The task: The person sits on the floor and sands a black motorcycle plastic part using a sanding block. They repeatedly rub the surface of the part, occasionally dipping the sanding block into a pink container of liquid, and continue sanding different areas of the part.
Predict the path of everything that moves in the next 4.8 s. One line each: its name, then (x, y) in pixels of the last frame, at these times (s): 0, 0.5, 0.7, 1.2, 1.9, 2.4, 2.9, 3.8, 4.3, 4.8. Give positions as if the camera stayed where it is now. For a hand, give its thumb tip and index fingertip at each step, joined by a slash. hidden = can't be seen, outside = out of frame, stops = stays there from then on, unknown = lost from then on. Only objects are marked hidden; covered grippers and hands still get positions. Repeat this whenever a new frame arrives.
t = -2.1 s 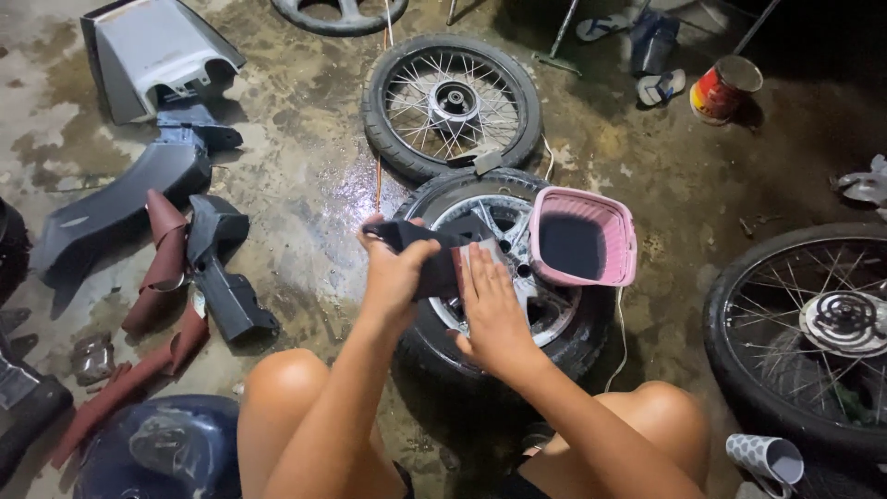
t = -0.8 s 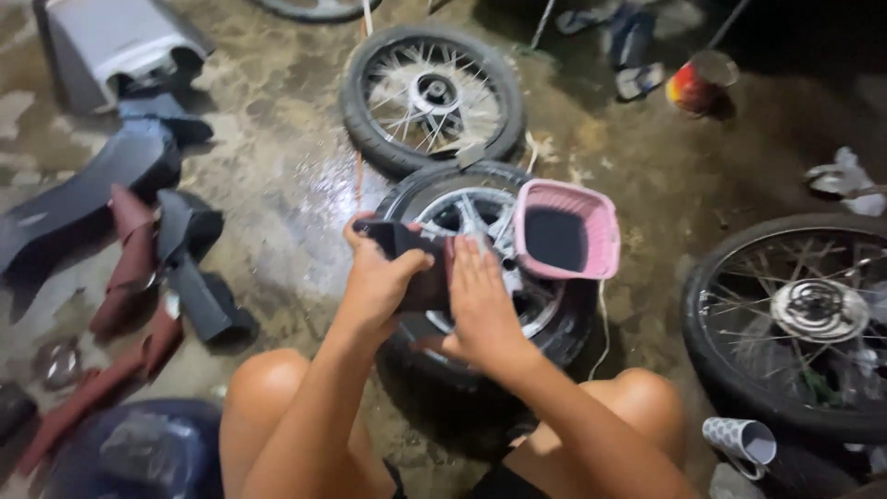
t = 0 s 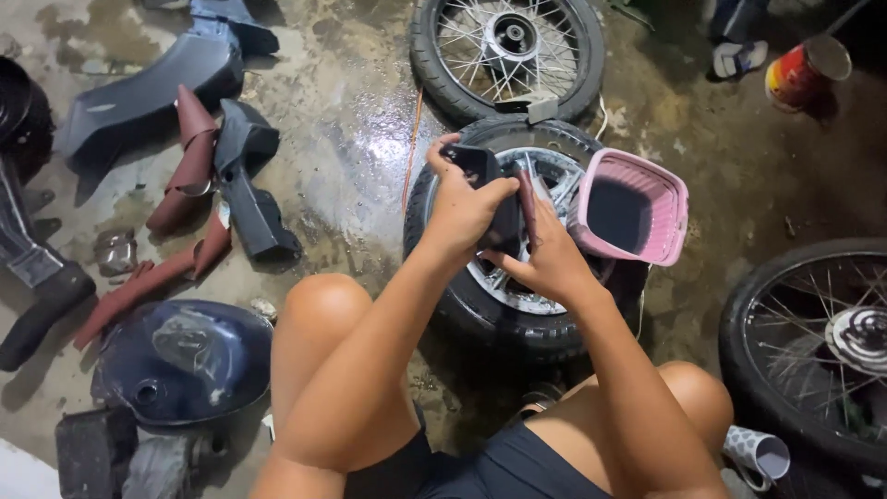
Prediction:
black plastic motorcycle cover: (498, 205) (479, 212) (474, 210) (484, 218) (481, 209) (487, 204) (478, 203) (493, 208) stops
red sandpaper sanding block: (528, 197) (516, 204) (510, 213) (526, 212) (597, 230) (616, 200) (504, 209) (515, 210) (516, 203) (522, 194)
left hand: (518, 190)/(460, 146) (493, 188)/(443, 151) (488, 192)/(437, 154) (492, 187)/(434, 154) (478, 144)/(427, 138) (485, 138)/(431, 131) (502, 174)/(440, 140) (505, 191)/(449, 155) (502, 189)/(446, 159) (495, 187)/(446, 160)
right hand: (479, 259)/(518, 175) (470, 274)/(508, 193) (473, 287)/(504, 204) (495, 289)/(521, 187) (574, 243)/(579, 236) (599, 197)/(610, 204) (474, 283)/(502, 194) (480, 300)/(511, 201) (482, 285)/(515, 192) (483, 298)/(516, 191)

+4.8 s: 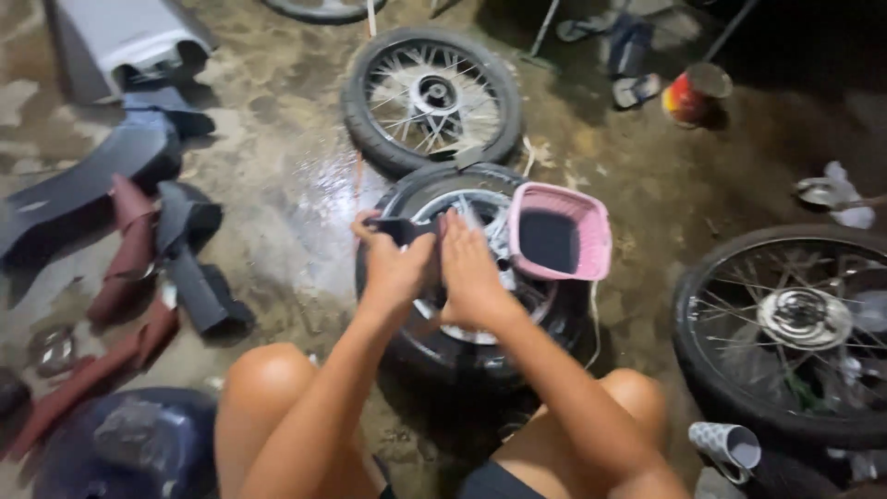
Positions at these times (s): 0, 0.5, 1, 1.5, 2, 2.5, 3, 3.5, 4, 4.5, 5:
black plastic motorcycle cover: (423, 249) (424, 253) (400, 250) (379, 251) (419, 248) (423, 248) (424, 256) (390, 260) (367, 264) (397, 269) (419, 266)
red sandpaper sanding block: (453, 233) (454, 262) (508, 243) (517, 237) (514, 228) (498, 232) (486, 237) (492, 233) (505, 233) (509, 236) (461, 268)
left hand: (422, 232)/(374, 213) (419, 230)/(368, 217) (384, 208)/(335, 202) (307, 205)/(290, 205) (331, 204)/(325, 212) (349, 208)/(344, 216) (343, 208)/(335, 211) (349, 215)/(305, 211) (348, 218)/(295, 211) (382, 222)/(334, 216) (418, 231)/(369, 221)
right hand: (434, 336)/(446, 231) (430, 369)/(442, 254) (452, 322)/(489, 231) (465, 303)/(509, 225) (456, 300)/(498, 220) (439, 311)/(481, 224) (428, 325)/(470, 230) (442, 302)/(482, 219) (465, 263)/(493, 206) (471, 268)/(497, 208) (433, 336)/(449, 255)

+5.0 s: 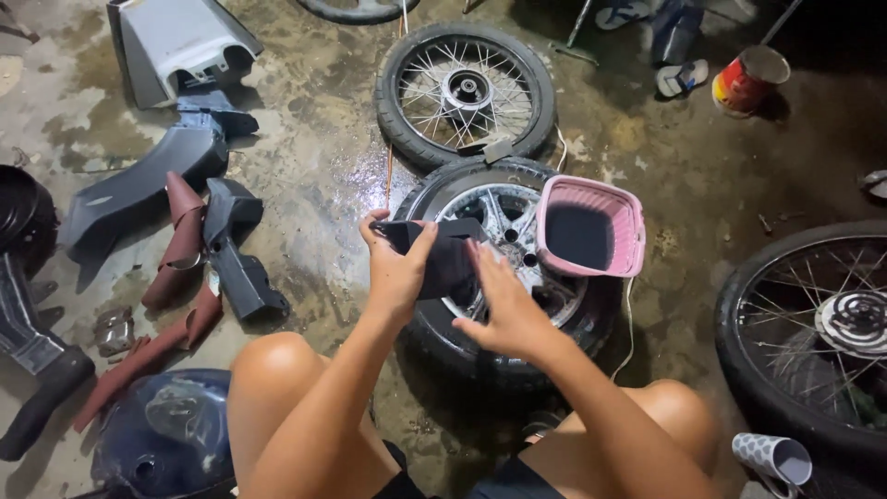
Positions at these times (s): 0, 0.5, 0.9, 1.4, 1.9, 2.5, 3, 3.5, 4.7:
left hand: (437, 223)/(391, 213) (447, 242)/(398, 225) (445, 243)/(398, 225) (452, 247)/(407, 230) (451, 246)/(405, 229) (456, 249)/(408, 230) (451, 240)/(403, 225) (455, 238)/(407, 221) (422, 208)/(381, 197)
right hand: (452, 328)/(469, 248) (447, 348)/(466, 248) (454, 338)/(466, 255) (472, 289)/(471, 247) (468, 335)/(469, 235) (458, 353)/(466, 247) (448, 347)/(467, 257) (468, 347)/(478, 260) (439, 296)/(464, 221)

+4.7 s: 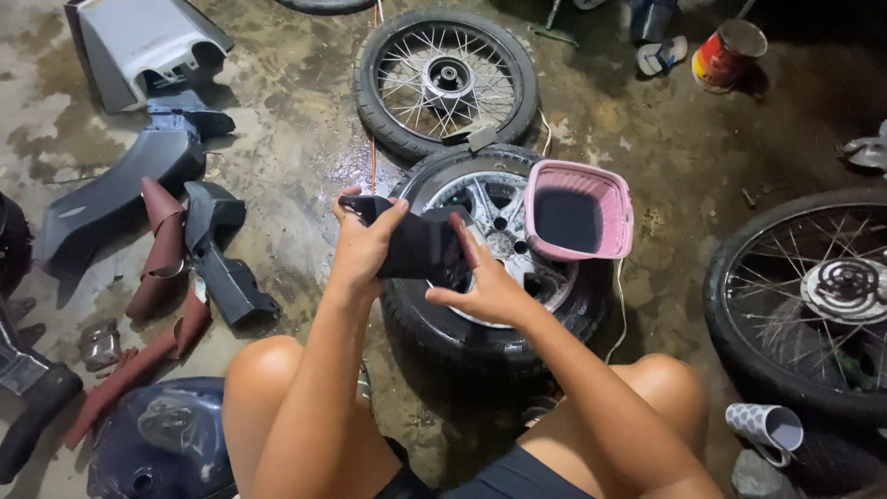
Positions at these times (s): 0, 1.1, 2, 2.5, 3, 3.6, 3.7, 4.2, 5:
black plastic motorcycle cover: (413, 243) (429, 249) (435, 243) (441, 247) (426, 250) stops
red sandpaper sanding block: (466, 241) (464, 231) (472, 240) (489, 232) (483, 240) (460, 240) stops
left hand: (408, 199)/(364, 191) (433, 222)/(384, 213) (438, 227)/(391, 215) (442, 226)/(392, 212) (422, 210)/(372, 200) (418, 219)/(369, 214) (415, 220)/(368, 218) (427, 220)/(378, 218) (423, 221)/(374, 219)
right hand: (430, 288)/(451, 210) (451, 311)/(451, 217) (460, 270)/(455, 225) (475, 257)/(474, 220) (445, 319)/(477, 212) (412, 336)/(448, 226) (418, 325)/(452, 226) (427, 332)/(448, 223) (416, 332)/(453, 219)

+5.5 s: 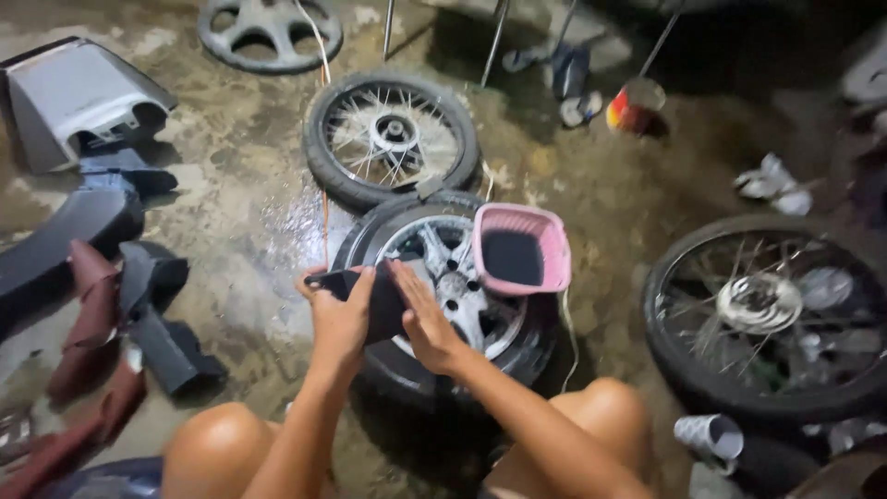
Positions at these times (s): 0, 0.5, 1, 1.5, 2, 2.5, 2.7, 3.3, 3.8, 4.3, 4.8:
black plastic motorcycle cover: (380, 299) (379, 296) (378, 300) (380, 303) (377, 298) (388, 296) (389, 299) (355, 306) (378, 304) (393, 300) (389, 301)
red sandpaper sanding block: (403, 283) (410, 277) (409, 281) (413, 282) (413, 291) (420, 292) (420, 297) (462, 278) (521, 246) (544, 242) (527, 248)
left hand: (371, 265)/(326, 268) (372, 267)/(326, 270) (372, 267)/(330, 272) (370, 269)/(327, 273) (375, 268)/(327, 271) (378, 267)/(333, 269) (380, 268)/(337, 270) (339, 257)/(292, 259) (266, 261)/(290, 274) (248, 254)/(292, 271) (246, 255)/(274, 271)
right hand: (410, 313)/(391, 262) (402, 300)/(396, 265) (404, 297)/(408, 263) (408, 288)/(409, 262) (409, 295)/(411, 270) (427, 290)/(417, 269) (426, 288)/(412, 266) (472, 252)/(458, 246) (509, 266)/(513, 239) (507, 271)/(544, 227) (484, 285)/(524, 234)

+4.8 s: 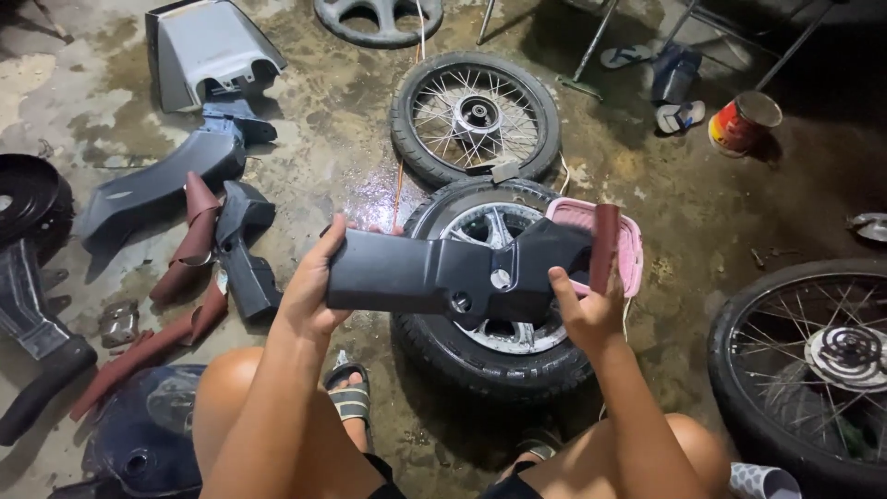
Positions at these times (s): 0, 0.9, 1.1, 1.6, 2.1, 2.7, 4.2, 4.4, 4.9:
black plastic motorcycle cover: (460, 272) (430, 306) (430, 300) (467, 263) (487, 248) (502, 254) (489, 266) stops
red sandpaper sanding block: (604, 248) (502, 301) (496, 301) (517, 287) (525, 282) (542, 292) (537, 309) stops
left hand: (347, 201)/(367, 220) (390, 232)/(399, 257) (396, 235)/(402, 257) (439, 211)/(433, 216) (493, 238)/(457, 210) (515, 242)/(508, 236) (488, 253)/(482, 240) (493, 258)/(488, 241) (493, 254)/(489, 237)
right hand: (552, 277)/(604, 234) (456, 384)/(483, 298) (468, 358)/(484, 297) (484, 334)/(510, 278) (494, 321)/(512, 273) (492, 331)/(527, 289) (492, 376)/(521, 299) (505, 373)/(526, 299) (522, 316)/(528, 301)

